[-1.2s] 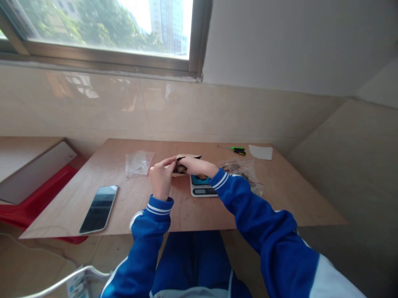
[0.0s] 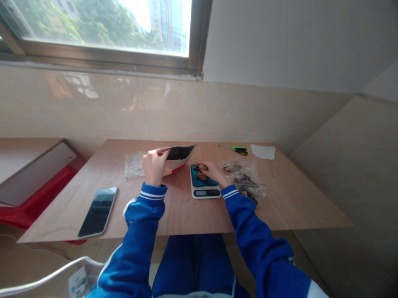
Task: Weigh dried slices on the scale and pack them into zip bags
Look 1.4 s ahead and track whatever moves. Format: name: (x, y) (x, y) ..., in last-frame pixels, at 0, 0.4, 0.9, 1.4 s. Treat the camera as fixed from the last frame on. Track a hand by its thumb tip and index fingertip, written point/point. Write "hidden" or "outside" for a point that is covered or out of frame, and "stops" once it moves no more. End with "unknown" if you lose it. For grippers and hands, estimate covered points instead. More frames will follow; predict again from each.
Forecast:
left hand: (169, 149)/(170, 149) (169, 149)/(169, 149) (169, 146)/(167, 148) (167, 159)/(151, 147)
right hand: (202, 170)/(195, 164) (211, 163)/(209, 155) (213, 164)/(212, 160) (213, 165)/(211, 164)

